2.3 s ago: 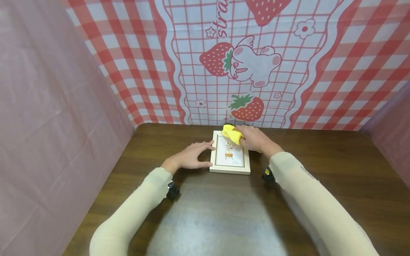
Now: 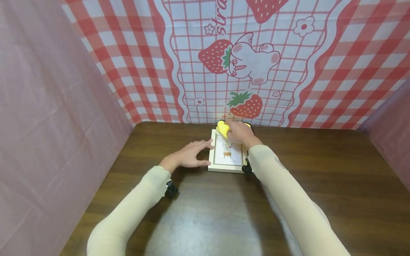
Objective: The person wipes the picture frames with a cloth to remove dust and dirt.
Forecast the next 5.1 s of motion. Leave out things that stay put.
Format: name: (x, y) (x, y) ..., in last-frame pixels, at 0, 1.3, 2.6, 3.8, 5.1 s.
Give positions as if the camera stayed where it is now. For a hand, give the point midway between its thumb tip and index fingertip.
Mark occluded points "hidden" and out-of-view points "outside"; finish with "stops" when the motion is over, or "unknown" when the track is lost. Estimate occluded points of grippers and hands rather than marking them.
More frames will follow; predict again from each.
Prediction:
yellow cloth with black trim: (224, 129) (224, 129) (228, 129) (219, 130) (238, 126)
right hand: (230, 127) (230, 129) (233, 127) (224, 129) (243, 123)

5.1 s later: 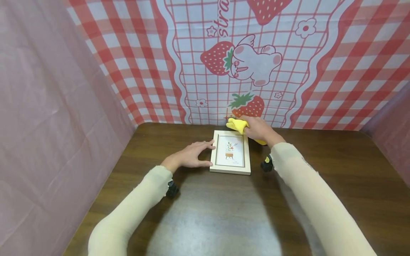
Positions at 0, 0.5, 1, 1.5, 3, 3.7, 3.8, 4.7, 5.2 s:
yellow cloth with black trim: (240, 127) (250, 127) (255, 139) (254, 154) (233, 199) (238, 207) (238, 206) (246, 207) (246, 207)
right hand: (244, 124) (254, 125) (258, 137) (257, 152) (234, 203) (229, 213) (228, 213) (249, 194) (257, 177)

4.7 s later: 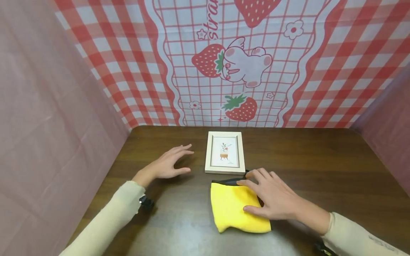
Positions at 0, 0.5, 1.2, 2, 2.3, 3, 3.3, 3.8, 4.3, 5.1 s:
left hand: (196, 161) (196, 171) (209, 186) (231, 209) (239, 216) (246, 221) (247, 217) (246, 213) (246, 212) (236, 202)
right hand: (243, 195) (251, 177) (254, 159) (248, 149) (246, 148) (243, 151) stops

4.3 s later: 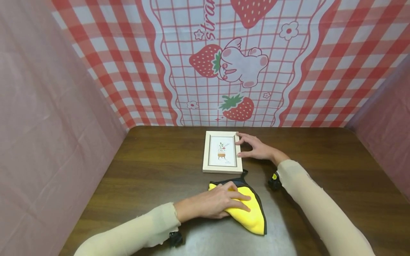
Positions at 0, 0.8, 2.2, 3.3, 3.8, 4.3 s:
yellow cloth with black trim: (242, 206) (232, 200) (209, 175) (213, 176) (233, 178) (238, 178)
left hand: (244, 210) (234, 200) (211, 177) (216, 178) (235, 181) (240, 181)

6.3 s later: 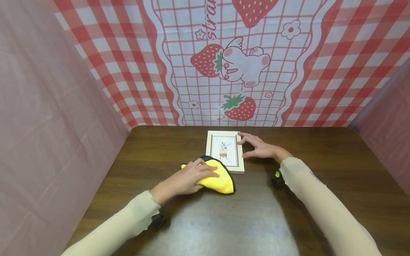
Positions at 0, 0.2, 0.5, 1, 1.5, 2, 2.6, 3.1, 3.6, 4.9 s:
yellow cloth with black trim: (213, 175) (217, 176) (227, 177) (240, 178) (239, 179) (231, 178) (217, 176) (211, 175) (211, 177) (210, 180)
left hand: (217, 179) (220, 179) (229, 180) (242, 182) (241, 182) (232, 181) (219, 179) (213, 178) (216, 184) (216, 172)

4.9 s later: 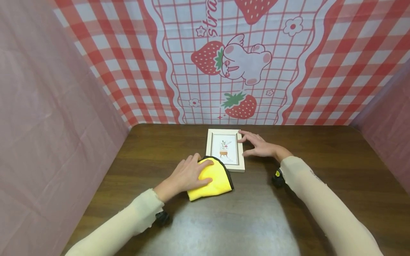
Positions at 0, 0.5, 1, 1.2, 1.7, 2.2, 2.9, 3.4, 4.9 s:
yellow cloth with black trim: (210, 178) (212, 179) (214, 180) (217, 179) (230, 180) (233, 180) (226, 180) (215, 181) (218, 178)
left hand: (217, 171) (218, 171) (221, 172) (225, 172) (238, 172) (240, 172) (233, 173) (223, 172) (227, 173)

